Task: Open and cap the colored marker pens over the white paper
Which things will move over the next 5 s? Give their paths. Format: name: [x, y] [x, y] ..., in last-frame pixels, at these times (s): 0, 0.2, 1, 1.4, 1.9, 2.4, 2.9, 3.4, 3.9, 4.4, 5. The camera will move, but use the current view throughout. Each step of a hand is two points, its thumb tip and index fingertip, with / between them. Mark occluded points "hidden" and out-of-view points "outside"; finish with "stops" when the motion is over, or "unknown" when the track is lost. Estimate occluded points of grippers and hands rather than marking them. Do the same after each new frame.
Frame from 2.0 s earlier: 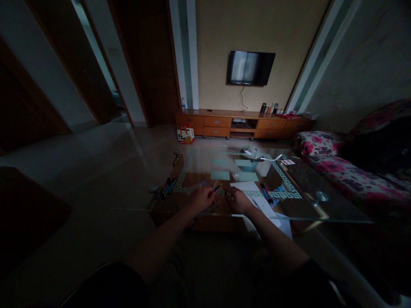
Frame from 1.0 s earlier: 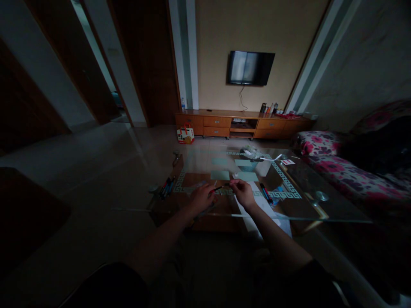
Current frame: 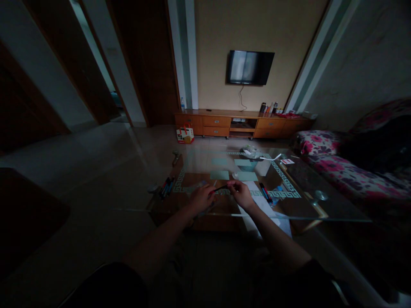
right hand: [229, 185]/[227, 184] [229, 185]/[227, 184] [226, 188]/[226, 184] [225, 191]/[224, 186] [223, 190]/[222, 186] [226, 186]/[223, 187] [226, 187]/[223, 188] [227, 187]/[224, 187] [227, 197]/[221, 192] [224, 202]/[218, 192] [226, 196]/[221, 191]

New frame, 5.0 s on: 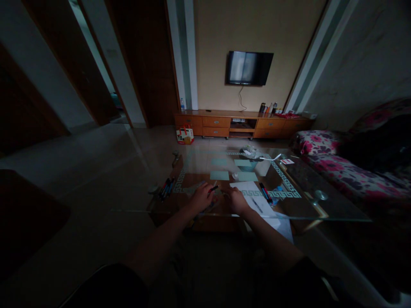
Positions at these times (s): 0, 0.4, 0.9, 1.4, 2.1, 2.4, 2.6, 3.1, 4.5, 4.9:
right hand: [226, 196]/[220, 191] [226, 188]/[227, 185] [224, 188]/[226, 187] [224, 189]/[224, 187] [223, 190]/[223, 188] [223, 190]/[223, 189] [222, 190]/[222, 189] [222, 191]/[222, 189] [222, 191]/[224, 200] [224, 190]/[224, 201]

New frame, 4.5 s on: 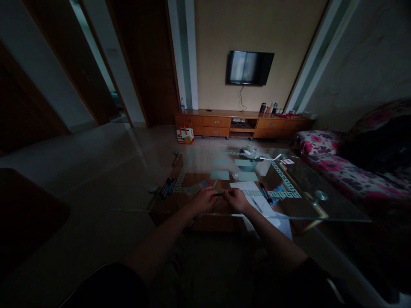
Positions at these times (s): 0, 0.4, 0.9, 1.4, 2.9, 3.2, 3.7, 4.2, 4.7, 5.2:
left hand: [217, 198]/[218, 198] [217, 198]/[219, 198] [217, 197]/[218, 198] [216, 197]/[218, 197] [219, 198]/[216, 197] [219, 200]/[219, 197] [218, 205]/[225, 195] stops
right hand: [223, 191]/[224, 199] [224, 190]/[225, 201] [223, 192]/[223, 196] [223, 192]/[224, 195] [222, 191]/[223, 198] [227, 186]/[227, 190] [234, 180]/[232, 186] [231, 182]/[230, 185] [223, 190]/[223, 190] [223, 190]/[223, 190]

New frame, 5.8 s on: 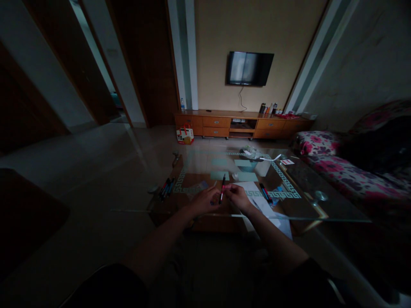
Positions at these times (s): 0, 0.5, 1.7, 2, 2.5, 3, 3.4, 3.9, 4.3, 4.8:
red and black marker pen: [222, 190] [222, 190] [220, 189] [221, 189] [241, 180] [271, 190] [269, 193] stops
left hand: [220, 205]/[221, 198] [220, 206]/[220, 199] [219, 205]/[220, 195] [220, 205]/[220, 195] [220, 205]/[222, 194] [219, 204]/[222, 196] [219, 203]/[221, 197] [219, 203]/[221, 198] [218, 202]/[221, 198] [182, 185]/[181, 180]
right hand: [223, 190]/[224, 190] [223, 190]/[223, 190] [221, 193]/[223, 191] [219, 197]/[223, 192] [243, 185]/[243, 185] [274, 193]/[274, 193] [272, 195]/[271, 195] [271, 196]/[270, 195] [271, 194]/[271, 195] [270, 189]/[271, 187]

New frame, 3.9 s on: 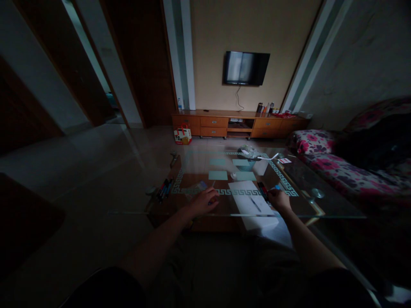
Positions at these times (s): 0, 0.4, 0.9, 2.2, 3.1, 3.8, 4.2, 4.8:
blue and black marker pen: [168, 187] [168, 187] hidden [170, 183] [219, 191] stops
left hand: [217, 203]/[220, 198] [217, 202]/[220, 198] [180, 186]/[179, 181] [178, 188]/[173, 191] [210, 194]/[209, 192] [212, 196]/[211, 194] stops
right hand: [269, 194]/[268, 194] [269, 193]/[269, 194] [268, 188]/[269, 186] [263, 188]/[264, 185] [237, 190]/[235, 195] [233, 188]/[234, 200] stops

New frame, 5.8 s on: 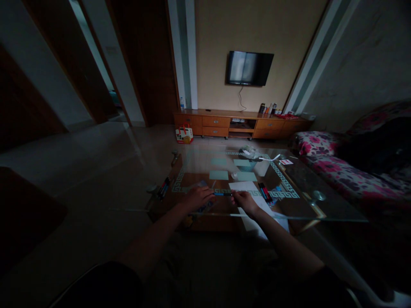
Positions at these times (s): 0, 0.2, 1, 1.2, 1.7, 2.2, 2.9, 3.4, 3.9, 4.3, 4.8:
right hand: [232, 190]/[232, 200] [232, 190]/[232, 199] [232, 191]/[233, 199] [231, 193]/[232, 197] [230, 195]/[231, 193] [231, 191]/[232, 199] [233, 193]/[232, 195] [233, 193]/[232, 193] [245, 192]/[244, 191] [243, 196]/[240, 195] [244, 198]/[240, 194]

